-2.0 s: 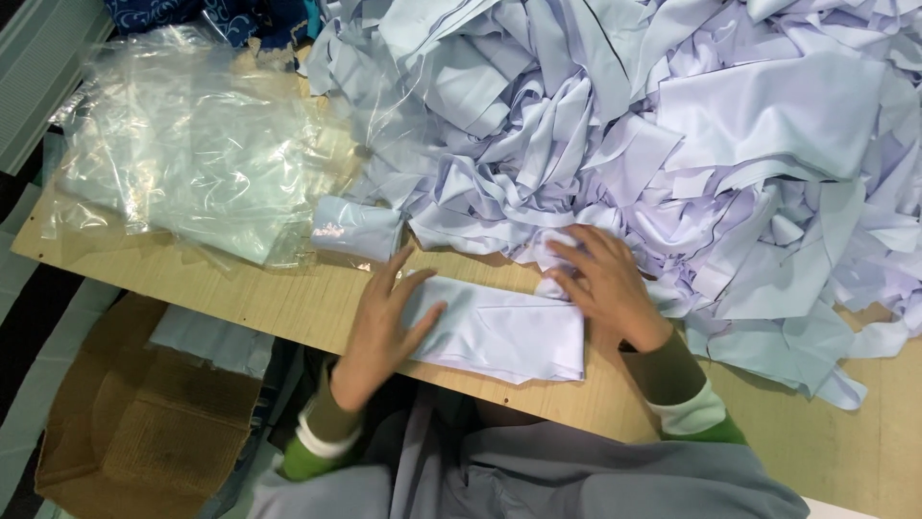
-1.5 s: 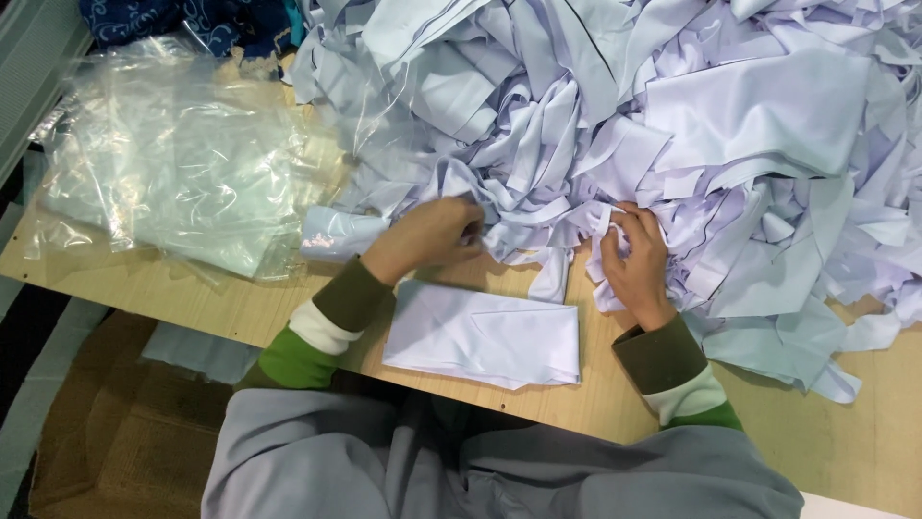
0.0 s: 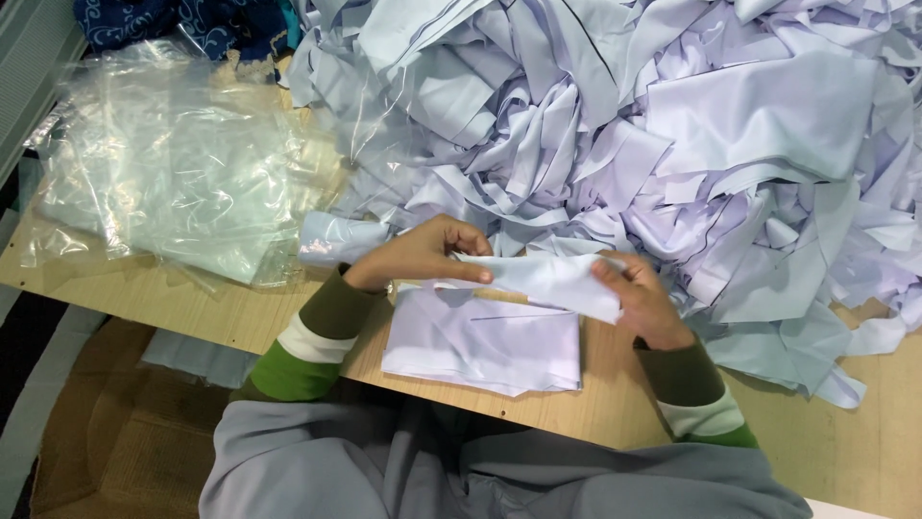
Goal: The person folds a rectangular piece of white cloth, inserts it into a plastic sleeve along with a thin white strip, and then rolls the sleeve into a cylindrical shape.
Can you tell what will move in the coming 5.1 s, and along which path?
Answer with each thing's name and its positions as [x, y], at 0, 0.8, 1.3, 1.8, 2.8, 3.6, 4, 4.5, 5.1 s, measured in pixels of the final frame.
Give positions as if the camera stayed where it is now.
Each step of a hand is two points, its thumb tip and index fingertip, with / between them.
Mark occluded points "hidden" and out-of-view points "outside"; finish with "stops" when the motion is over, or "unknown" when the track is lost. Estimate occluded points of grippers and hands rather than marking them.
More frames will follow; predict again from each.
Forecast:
long white fabric strip: [540, 280] [520, 261] [518, 252] [510, 262] [492, 277] [531, 263] [525, 256] [507, 280] [485, 297]
left hand: [493, 282]/[494, 269] [466, 256]/[449, 261] [448, 250]/[436, 256] [439, 260]/[426, 266] [424, 277]/[427, 271] [426, 259]/[421, 262] [397, 251]/[375, 250] [374, 258]/[349, 267] [351, 284]/[366, 269]
right hand: [591, 261]/[593, 279] [587, 323]/[590, 277] [608, 250]/[597, 259] [598, 256]/[590, 258] [575, 283]/[578, 273] [644, 268]/[647, 241] [664, 271]/[661, 243] [649, 297]/[645, 263] [602, 314]/[609, 312]

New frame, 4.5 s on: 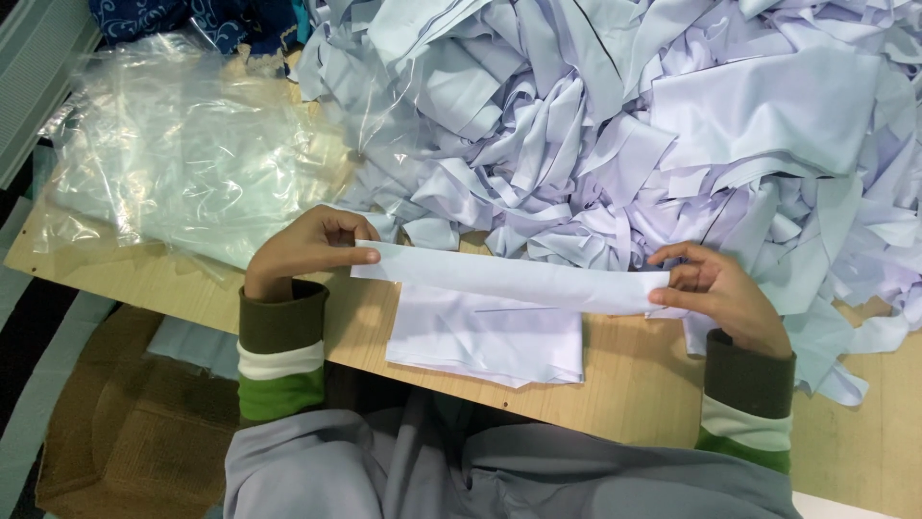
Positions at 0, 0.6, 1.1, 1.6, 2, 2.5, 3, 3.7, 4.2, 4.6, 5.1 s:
long white fabric strip: [511, 280] [490, 296] [503, 309] [502, 315] [504, 321] [509, 322] stops
left hand: [380, 256]/[355, 265] [356, 282]/[371, 267] [401, 316]/[393, 300] [383, 299]/[386, 275] [377, 304]/[391, 283] [396, 306]/[392, 285] [388, 305]/[384, 286] [361, 308]/[378, 279] [372, 307]/[376, 277] [380, 309]/[381, 281] [398, 313]/[387, 286]
right hand: [652, 299]/[649, 265] [606, 316]/[612, 314] [617, 324]/[609, 312] [616, 331]/[606, 287] [636, 336]/[621, 305] [647, 339]/[631, 310] [649, 346]/[631, 317] [658, 348]/[640, 321] [666, 349]/[672, 356] [681, 347]/[687, 356] [685, 346]/[689, 355]

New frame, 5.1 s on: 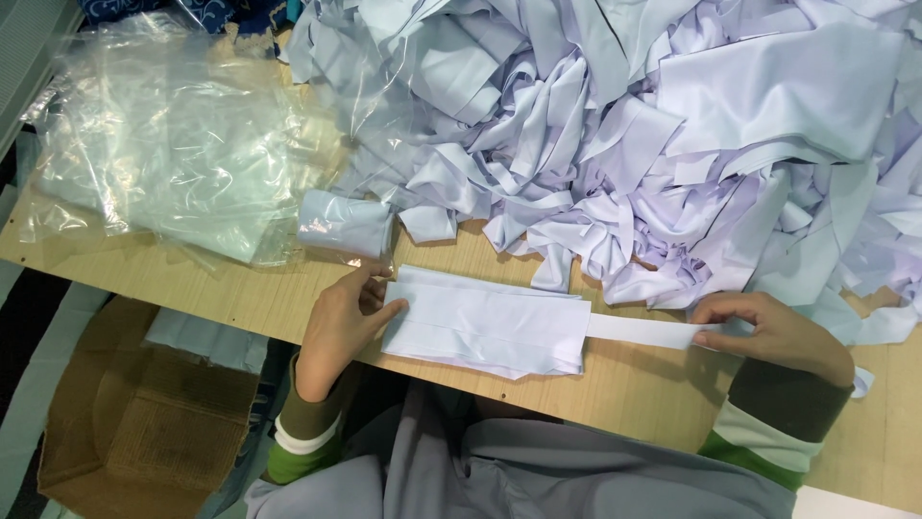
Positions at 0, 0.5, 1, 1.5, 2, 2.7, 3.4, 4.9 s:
long white fabric strip: [519, 314] [523, 316] [525, 316] [524, 316] [526, 315] [529, 315] [502, 316] [495, 314]
left hand: [403, 305]/[392, 278] [396, 298]/[392, 288] [395, 298]/[398, 287] [392, 298]/[389, 289] [399, 301]/[390, 290] [410, 307]/[395, 298] [440, 320]/[428, 294] [418, 298]/[416, 289]
right hand: [695, 338]/[699, 347] [723, 351]/[715, 353] [718, 346]/[716, 349] [723, 345]/[717, 345] [725, 346]/[724, 348] [743, 346]/[746, 353] [587, 336]/[573, 326] [575, 328]/[573, 318]

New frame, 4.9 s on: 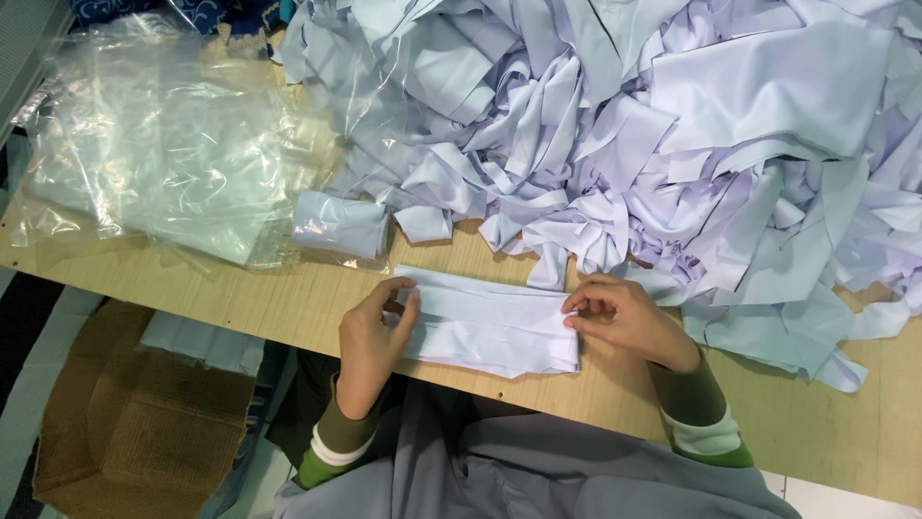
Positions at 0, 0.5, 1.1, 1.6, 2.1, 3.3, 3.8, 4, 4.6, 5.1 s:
small white fabric scrap: hidden hidden [524, 219] [540, 229] [550, 259] [502, 181] hidden hidden hidden hidden
tapered white fabric piece: [630, 138] [630, 138] [630, 138] [630, 138] [630, 138] [630, 138] [630, 160] [575, 232] [531, 274] [522, 239]
left hand: [412, 297]/[411, 287] [410, 299]/[405, 295] [479, 260]/[476, 231] [520, 244]/[525, 236] [521, 254]/[532, 241] [493, 219]/[506, 184] [475, 203]/[471, 174] [514, 229]/[508, 205] [500, 288]/[499, 292] [470, 216]/[459, 234]
right hand: [570, 324]/[568, 315] [570, 323]/[571, 313] [569, 285]/[564, 253] [574, 289]/[565, 253] [578, 284]/[575, 278] [582, 256]/[605, 210] [584, 238]/[591, 205] [557, 283]/[557, 254] [546, 314]/[568, 230] [604, 271]/[595, 286]

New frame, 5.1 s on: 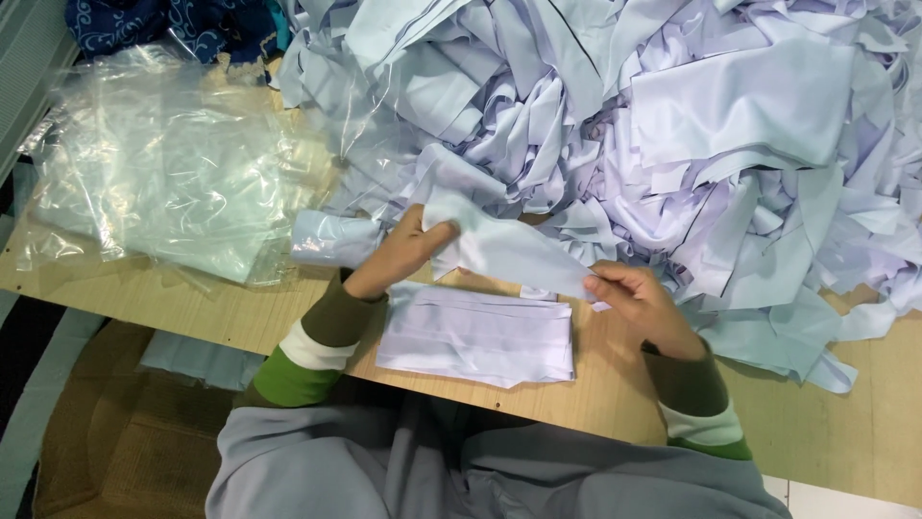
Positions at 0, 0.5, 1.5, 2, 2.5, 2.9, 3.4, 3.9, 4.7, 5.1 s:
tapered white fabric piece: [504, 251] [474, 307] [471, 332] stops
jagged white fabric scrap: hidden hidden hidden hidden hidden hidden [548, 254] [554, 248] [545, 276] [517, 258]
left hand: [456, 230]/[445, 247] [413, 302]/[412, 236] [396, 328]/[399, 302] [393, 328]/[390, 307] [389, 328]/[386, 307] [389, 328]/[385, 307] [390, 328]/[386, 306] [444, 301]/[450, 273] [511, 259]/[520, 251] [431, 180]/[442, 215]
right hand: [588, 280]/[580, 295] [590, 342]/[580, 315] [591, 358]/[587, 357] [589, 375]/[592, 361] [586, 373]/[604, 369] [591, 375]/[606, 374] [553, 335]/[547, 324] [549, 287]/[539, 262] [562, 288]/[566, 288] [614, 283]/[609, 283]

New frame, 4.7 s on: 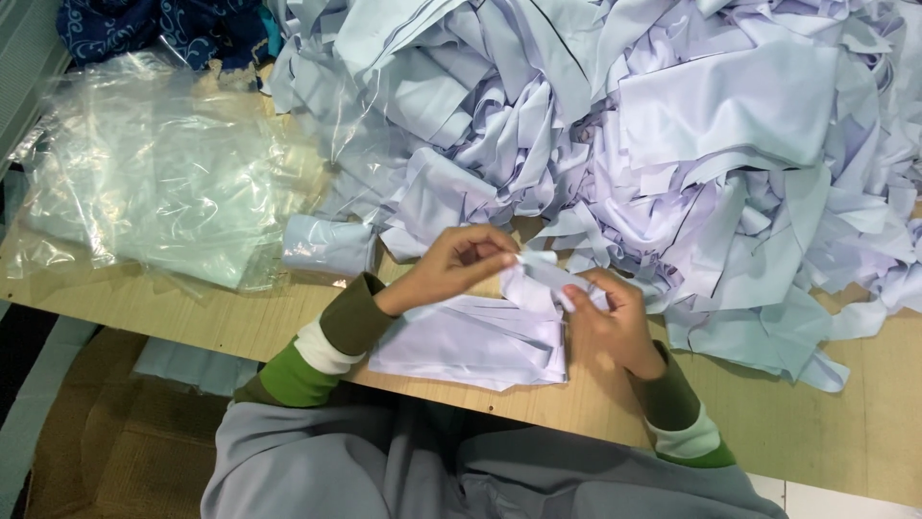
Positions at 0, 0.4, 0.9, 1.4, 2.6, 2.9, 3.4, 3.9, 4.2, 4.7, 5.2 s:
jagged white fabric scrap: [545, 278] [516, 260] [509, 244] [480, 212] [458, 237] stops
long tapered white fabric strip: hidden hidden hidden hidden [515, 341] [496, 282] [485, 243] [466, 271] [503, 298] [539, 335] [546, 343]
left hand: [511, 261]/[519, 253] [431, 184]/[442, 218] [421, 201]/[422, 196] [430, 192]/[402, 140] [473, 341]/[475, 342] [419, 270]/[414, 261] [350, 222]/[358, 216] [297, 255]/[296, 239] [335, 286]/[335, 281] [390, 303]/[388, 295] [399, 316]/[382, 292]
right hand: [562, 290]/[565, 290] [613, 285]/[607, 284] [654, 267]/[651, 264] [548, 311]/[548, 287] [550, 315]/[538, 299] [626, 274]/[630, 280] [684, 262]/[679, 270] [686, 278]/[693, 277] [752, 279]/[746, 290] [720, 348]/[751, 349] [826, 376]/[776, 345]

